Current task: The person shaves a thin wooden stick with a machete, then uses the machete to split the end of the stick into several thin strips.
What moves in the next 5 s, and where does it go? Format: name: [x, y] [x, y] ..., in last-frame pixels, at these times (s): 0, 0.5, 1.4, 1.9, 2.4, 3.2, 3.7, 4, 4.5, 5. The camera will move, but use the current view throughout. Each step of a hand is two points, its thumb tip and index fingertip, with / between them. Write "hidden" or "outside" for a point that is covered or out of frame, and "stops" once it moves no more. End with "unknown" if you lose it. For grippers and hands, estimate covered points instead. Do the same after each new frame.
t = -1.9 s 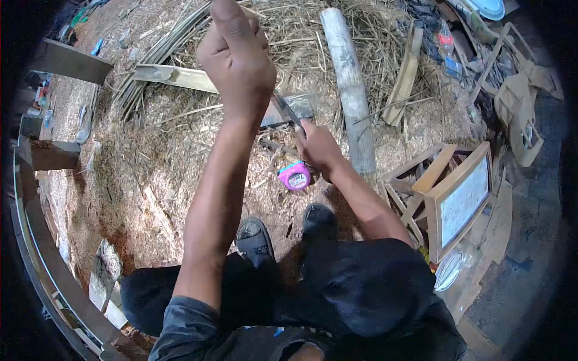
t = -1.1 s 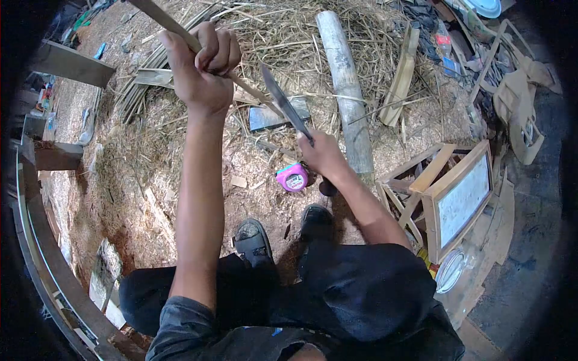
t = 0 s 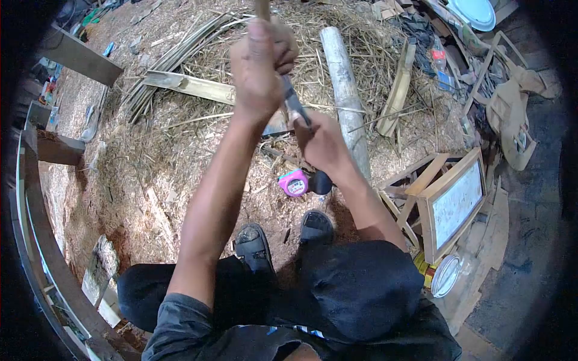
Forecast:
machete with dark handle: [294, 102] [295, 96] [301, 124] [296, 105] [303, 73] [295, 106] [300, 126] [299, 115] [298, 102] [299, 123]
thin wooden stick: [262, 9] [256, 13] [286, 93] [284, 84] [284, 81] [283, 80] [289, 92] [289, 87] [281, 84] [284, 88]
left hand: [248, 21]/[276, 61] [237, 22]/[268, 54] [234, 22]/[264, 57] [221, 24]/[262, 61] [228, 22]/[265, 58] [220, 11]/[257, 46] [244, 6]/[273, 43] [236, 7]/[269, 45] [220, 8]/[255, 42] [224, 9]/[258, 43]
right hand: [298, 120]/[296, 131] [296, 120]/[300, 127] [307, 146]/[310, 157] [298, 122]/[301, 129] [308, 112]/[308, 118] [301, 131]/[308, 138] [304, 140]/[308, 148] [303, 129]/[310, 141] [307, 129]/[309, 145] [307, 145]/[313, 158]

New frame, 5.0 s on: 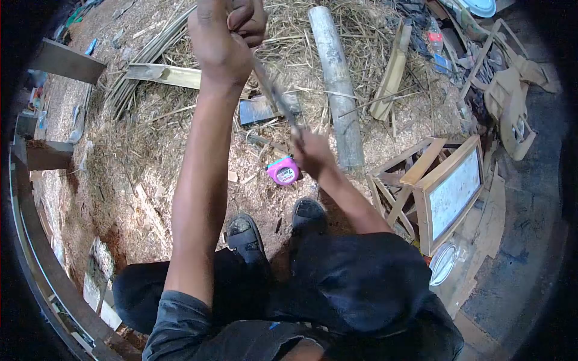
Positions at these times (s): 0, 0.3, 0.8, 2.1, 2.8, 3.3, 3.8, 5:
machete with dark handle: [284, 109] [290, 114] [273, 92] [284, 87] [282, 98] [282, 98] [276, 67] [261, 74]
thin wooden stick: [258, 76] [250, 63] [252, 72] [253, 66] [266, 82] [263, 78] [244, 56] [246, 72]
left hand: outside/[226, 26] outside/[218, 20] outside/[222, 24] outside outside/[262, 5] outside outside outside/[221, 7]
right hand: [294, 133]/[301, 147] [301, 137]/[310, 147] [282, 123]/[283, 130] [297, 116]/[304, 132] [286, 117]/[293, 131] [286, 120]/[294, 137] [285, 103]/[291, 115] [268, 101]/[272, 118]

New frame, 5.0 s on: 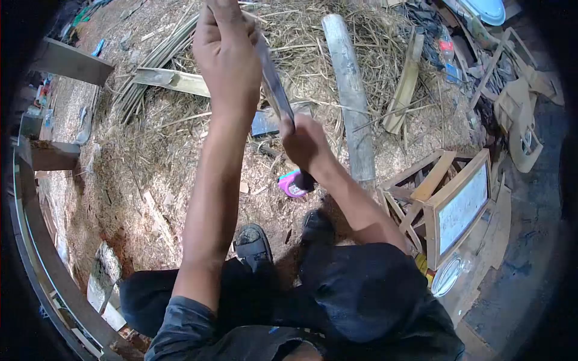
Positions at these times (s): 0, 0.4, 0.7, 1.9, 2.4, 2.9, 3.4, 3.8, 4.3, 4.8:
machete with dark handle: [276, 88] [282, 108] [290, 124] outside [131, 50] [213, 9] outside [192, 42] [217, 25] outside
thin wooden stick: [266, 95] [269, 98] [253, 81] [213, 6] [138, 51] [178, 67] [196, 71] [197, 65] [194, 75] [201, 70]
left hand: outside/[237, 20] outside/[247, 22] [193, 7]/[219, 24] [200, 26]/outside [132, 60]/[144, 50] [155, 101]/[189, 56] [179, 110]/[205, 64] [190, 84]/[208, 83] [183, 99]/[207, 67] [187, 105]/[214, 73]
right hand: [284, 117]/[287, 134] [291, 132]/[294, 142] [294, 150]/[302, 161] [373, 45]/[378, 57] [216, 37]/[231, 27] [284, 29]/[298, 33] [288, 19]/[302, 26] [252, 53]/[269, 50] [274, 37]/[288, 40] [281, 22]/[301, 30]

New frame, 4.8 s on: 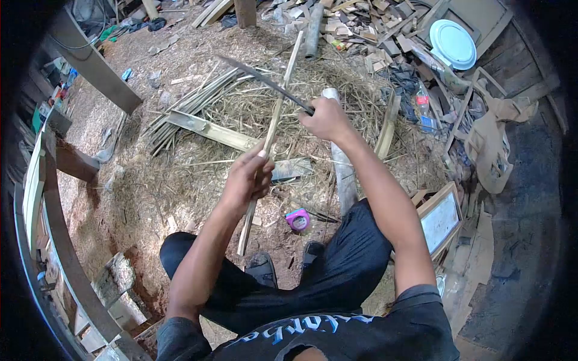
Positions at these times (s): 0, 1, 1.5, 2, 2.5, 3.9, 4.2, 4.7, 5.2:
machete with dark handle: [281, 90] [252, 121] [304, 63] [265, 92] [241, 119] [300, 83] [306, 84] [318, 110] [247, 127]
thin wooden stick: [270, 137] [263, 137] [276, 149] [251, 158] [249, 175] [254, 184] [256, 185] [254, 170] [243, 178]
left hand: [265, 154]/[273, 139] [261, 149]/[264, 130] [273, 161]/[277, 144] [250, 139]/[260, 134] [256, 145]/[262, 133] [263, 164]/[268, 146] [265, 167]/[272, 146] [255, 152]/[267, 132] [250, 146]/[254, 141]
right hand: [305, 113]/[314, 116] [296, 126]/[301, 128] [297, 101]/[302, 106] [271, 129]/[278, 114] [285, 133]/[292, 133] [318, 103]/[322, 107] [323, 108]/[326, 109] [316, 120]/[326, 125] [288, 136]/[293, 131]

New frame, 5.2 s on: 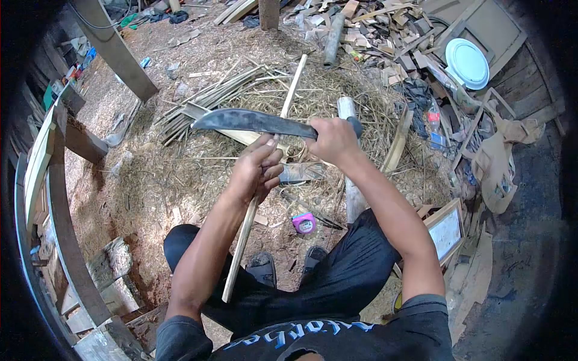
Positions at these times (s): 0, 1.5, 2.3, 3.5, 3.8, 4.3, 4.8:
machete with dark handle: [269, 124] [297, 101] [285, 111] [275, 113] [286, 100] [330, 73] [268, 117]
left hand: [273, 141]/[277, 137] [273, 140]/[284, 130] [271, 148]/[277, 137] [278, 149]/[287, 142] [274, 151]/[281, 155] [284, 157]/[291, 140] [275, 140]/[287, 133]
right hand: [308, 136]/[313, 133] [320, 128]/[324, 130] [313, 125]/[318, 125] [307, 135]/[316, 137] [314, 120]/[318, 121] [344, 100]/[351, 104] [304, 136]/[312, 137]

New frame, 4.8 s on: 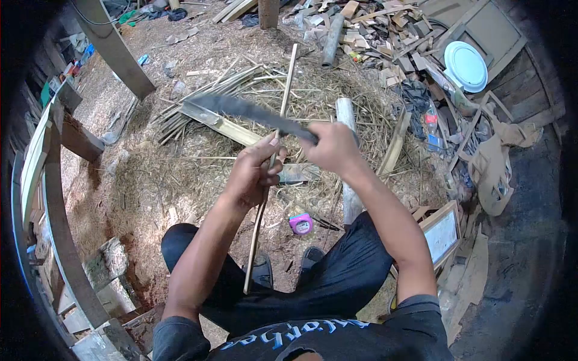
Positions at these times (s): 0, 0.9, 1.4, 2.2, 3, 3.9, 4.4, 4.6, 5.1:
machete with dark handle: [267, 118] [369, 85] [335, 96] [318, 96] [327, 109] [325, 142] [314, 170] [317, 159] [318, 155]
thin wooden stick: [270, 166] [288, 175] [288, 116] [318, 101] [318, 118] [327, 142] [331, 137] [329, 136] [322, 141]
left hand: [275, 141]/[287, 134] [293, 163]/[305, 159] [283, 96]/[302, 90] [316, 58]/[332, 61] [334, 52]/[333, 69] [343, 75]/[342, 87] [343, 72]/[345, 85] [339, 71]/[343, 85] [313, 94]/[317, 111]
right hand: [304, 138]/[311, 139] [364, 93]/[366, 102] [328, 112]/[340, 120] [312, 110]/[320, 113] [327, 124]/[329, 129] [324, 165]/[328, 154] [317, 182]/[317, 175] [321, 178]/[320, 173] [321, 184]/[323, 176]

